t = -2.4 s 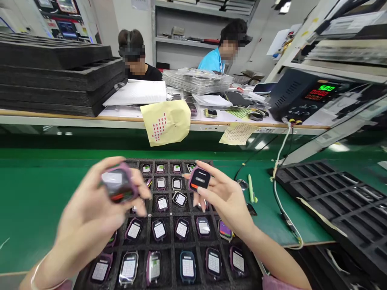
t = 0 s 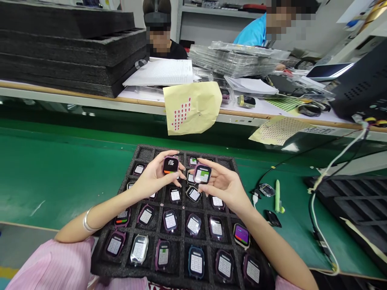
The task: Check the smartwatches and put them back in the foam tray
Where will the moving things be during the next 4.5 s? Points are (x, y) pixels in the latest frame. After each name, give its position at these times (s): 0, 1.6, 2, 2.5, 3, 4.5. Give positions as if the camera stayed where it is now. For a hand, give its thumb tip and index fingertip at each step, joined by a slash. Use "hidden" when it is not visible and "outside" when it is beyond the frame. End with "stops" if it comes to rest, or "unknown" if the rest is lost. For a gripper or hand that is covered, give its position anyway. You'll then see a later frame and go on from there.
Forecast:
purple smartwatch: (171, 165) (151, 150) (145, 154) stops
purple smartwatch: (203, 174) (225, 164) (228, 167) stops
purple smartwatch: (140, 169) (140, 169) (140, 169) (142, 173) (144, 176) (165, 164)
purple smartwatch: hidden (228, 186) (228, 186) (228, 186) (225, 172) (202, 170)
left hand: (182, 175)/(180, 153) (158, 155)/(156, 143) (149, 158)/(148, 149) unknown
right hand: (200, 185)/(198, 159) (221, 168)/(220, 158) (235, 178)/(226, 172) (230, 198)/(223, 184) (223, 183)/(219, 162) (207, 163)/(198, 158)

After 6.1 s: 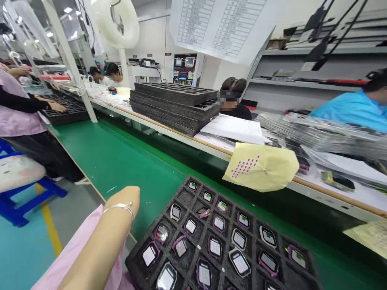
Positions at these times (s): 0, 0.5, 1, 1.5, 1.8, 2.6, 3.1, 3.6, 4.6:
purple smartwatch: hidden hidden (219, 200) (241, 220) (241, 221) (240, 220) (239, 218) (235, 217) (201, 208)
purple smartwatch: hidden hidden (303, 249) (280, 244) (278, 243) (277, 246) (274, 244) (270, 247) (298, 286)

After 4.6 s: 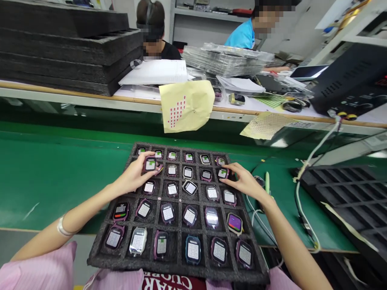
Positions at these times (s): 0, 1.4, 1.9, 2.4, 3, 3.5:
purple smartwatch: (151, 164) hidden (140, 165) stops
purple smartwatch: (159, 168) (168, 160) (170, 165) (177, 165) (172, 167) (173, 169)
purple smartwatch: (206, 174) (200, 165) (199, 164) (200, 170) (201, 173) (202, 173)
left hand: (156, 170)/(155, 153) (175, 170)/(173, 152) (179, 172)/(179, 161) (175, 170)/(183, 159) (176, 162)/(179, 154) (173, 171)/(179, 158)
right hand: (220, 176)/(220, 166) (195, 175)/(197, 156) (202, 164)/(197, 155) (202, 162)/(196, 158) (205, 168)/(198, 160) (204, 169)/(198, 160)

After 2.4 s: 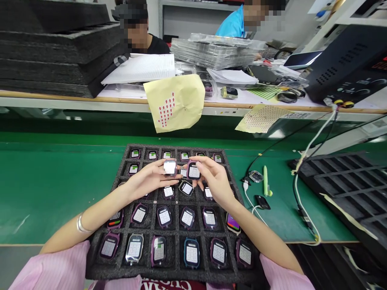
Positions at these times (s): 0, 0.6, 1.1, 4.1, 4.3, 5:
purple smartwatch: (193, 171) (195, 175) (195, 175) hidden (216, 172) (202, 181)
left hand: (167, 172)/(177, 160) (167, 164)/(171, 156) (165, 175)/(171, 160) unknown
right hand: (196, 163)/(190, 158) (198, 169)/(191, 161) (197, 171)/(191, 161) unknown

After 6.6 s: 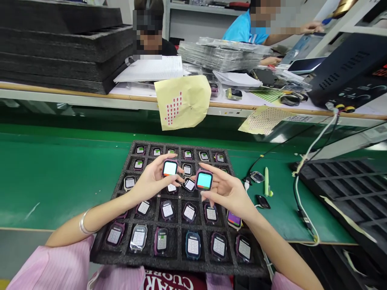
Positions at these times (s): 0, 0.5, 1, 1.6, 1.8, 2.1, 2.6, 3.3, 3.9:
purple smartwatch: (171, 169) (155, 162) hidden hidden hidden hidden hidden hidden hidden
purple smartwatch: (204, 180) (205, 170) (205, 170) (206, 171) (206, 171) (206, 171) (206, 171) hidden hidden
purple smartwatch: (171, 168) (171, 168) (171, 168) (171, 168) (171, 168) (171, 168) (168, 159) (165, 165) (163, 168)
white smartwatch: (187, 169) (187, 169) (187, 169) (187, 169) (187, 169) (187, 169) (187, 169) (196, 163) (197, 173)
left hand: (180, 177)/(177, 156) (158, 167)/(158, 156) (167, 171)/(167, 166) (172, 173)/(171, 166) (172, 173)/(171, 166) (173, 173)/(171, 165) (174, 168)/(170, 155) (170, 162)/(172, 156) (166, 168)/(171, 156)
right hand: (202, 192)/(199, 163) (206, 174)/(202, 162) (185, 174)/(185, 166) (209, 193)/(210, 171) (210, 194)/(212, 170) (207, 195)/(209, 172) (201, 175)/(197, 165) (191, 170)/(193, 155) (197, 171)/(194, 163)

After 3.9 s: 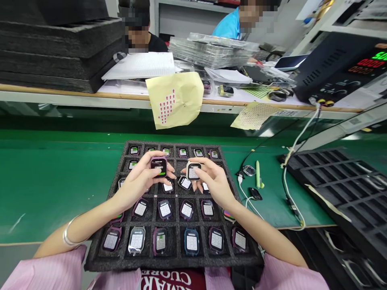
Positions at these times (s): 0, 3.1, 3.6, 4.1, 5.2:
purple smartwatch: (158, 168) (145, 173) (171, 177) (167, 171) (166, 173)
left hand: (162, 168)/(167, 155) (162, 185)/(158, 146) (178, 184)/(180, 157) (179, 184)/(176, 153) (177, 178)/(175, 156)
right hand: (193, 169)/(189, 160) (199, 177)/(195, 155) (195, 170)/(192, 159) (192, 181)/(191, 157) (192, 186)/(189, 159)

